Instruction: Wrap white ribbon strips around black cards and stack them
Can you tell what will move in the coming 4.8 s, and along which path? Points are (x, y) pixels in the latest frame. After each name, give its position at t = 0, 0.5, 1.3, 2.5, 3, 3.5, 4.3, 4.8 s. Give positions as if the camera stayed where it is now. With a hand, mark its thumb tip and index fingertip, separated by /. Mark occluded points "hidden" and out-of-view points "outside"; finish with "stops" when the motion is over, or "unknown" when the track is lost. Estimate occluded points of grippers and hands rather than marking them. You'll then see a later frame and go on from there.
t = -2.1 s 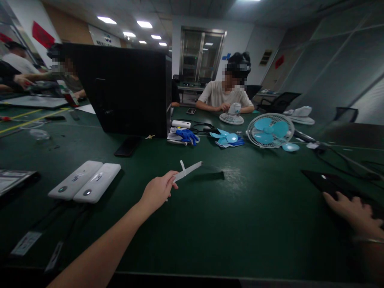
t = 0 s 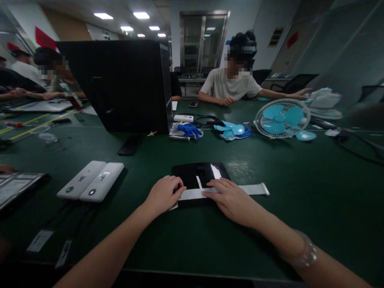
white ribbon strip: (216, 192) (217, 192) (230, 183) (362, 187) (340, 182) (315, 177) (225, 210) (225, 217)
glossy black card: (201, 182) (202, 183) (216, 173) (379, 186) outside outside outside (341, 181)
left hand: (186, 188)/(183, 190) (180, 176)/(180, 180) (175, 173)/(178, 173) (177, 176)/(180, 175) (177, 176)/(180, 174) (178, 176)/(182, 174) (189, 198)/(192, 199) (187, 202)/(186, 205)
right hand: (216, 199)/(203, 193) (212, 208)/(202, 190) (224, 191)/(223, 169) (353, 181)/(372, 190) unknown

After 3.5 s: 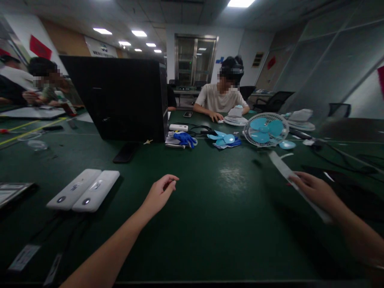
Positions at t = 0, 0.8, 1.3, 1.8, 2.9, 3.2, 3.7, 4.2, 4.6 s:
white ribbon strip: (295, 181) (220, 214) (220, 221) (218, 223) (211, 212) (213, 209) (214, 210) (216, 210) (218, 211)
glossy black card: (345, 190) (345, 190) (315, 184) (294, 179) (201, 200) stops
left hand: (175, 182)/(178, 180) (186, 203)/(188, 205) (184, 208)/(183, 211) (183, 210)/(185, 211) (185, 209)/(181, 214) (186, 202)/(186, 206) (184, 208)/(182, 208) (186, 199)/(181, 200) (171, 177)/(169, 184)
right hand: (292, 178)/(291, 176) (282, 176)/(287, 170) unknown

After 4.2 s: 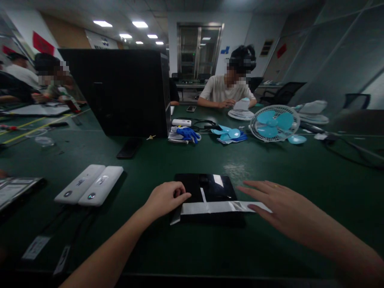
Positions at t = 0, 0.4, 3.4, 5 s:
white ribbon strip: (221, 206) (222, 208) (292, 171) (226, 224)
glossy black card: (206, 198) (204, 197) (352, 184) (302, 173)
left hand: (189, 195)/(184, 196) (174, 173)/(173, 179) (173, 172)/(176, 173) (188, 203)/(189, 208)
right hand: (248, 207)/(237, 190) (210, 226)/(198, 196) (289, 166)/(286, 163) (299, 174)/(304, 168)

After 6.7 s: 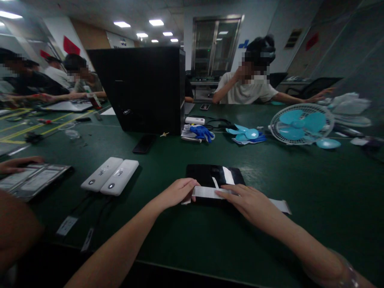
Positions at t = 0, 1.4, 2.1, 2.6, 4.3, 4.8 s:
glossy black card: (216, 184) (216, 184) (214, 185) (221, 183) outside outside
left hand: (196, 182)/(200, 189) (198, 184)/(196, 182) (191, 175)/(190, 177) (191, 175)/(189, 178) (190, 178)/(190, 179) (191, 179)/(191, 180)
right hand: (233, 200)/(216, 191) (224, 207)/(217, 192) (227, 210)/(216, 177) (232, 207)/(222, 175) unknown

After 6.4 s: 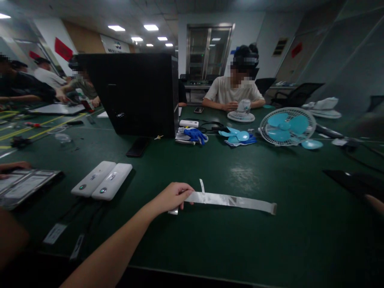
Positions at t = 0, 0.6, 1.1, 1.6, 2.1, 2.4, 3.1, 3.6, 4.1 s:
white ribbon strip: (222, 200) (223, 199) (223, 208) (222, 219) (221, 203) (221, 205) stops
glossy black card: hidden hidden (226, 175) (205, 199) (206, 198) (206, 198) (205, 198) (208, 197) (209, 197)
left hand: (192, 192)/(195, 196) (192, 193)/(196, 195) (195, 200)/(193, 201) (195, 203)/(191, 205) (200, 200)/(198, 204) (200, 205)/(196, 208) (176, 168)/(177, 174) (197, 213)/(202, 212) (198, 224)/(207, 216)

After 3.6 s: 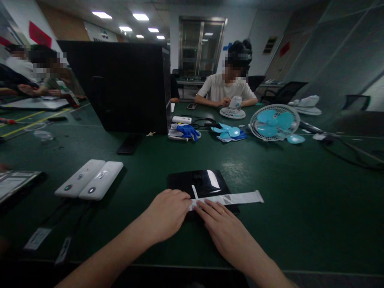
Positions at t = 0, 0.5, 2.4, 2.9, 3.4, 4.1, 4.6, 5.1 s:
white ribbon strip: (213, 201) (214, 200) (325, 180) (308, 168) (290, 155) (215, 180) (204, 168) (176, 157)
glossy black card: (200, 192) (201, 191) (326, 172) (324, 169) (324, 169) (324, 169) (327, 178) (258, 161)
left hand: (190, 207)/(195, 206) (191, 218)/(200, 210) (182, 186)/(179, 192) (183, 186)/(181, 191) (183, 184)/(186, 186) (188, 189)/(188, 192) (177, 175)/(181, 174) (165, 166)/(168, 159)
right hand: (214, 225)/(195, 208) (214, 217)/(199, 207) (312, 171)/(326, 172) unknown

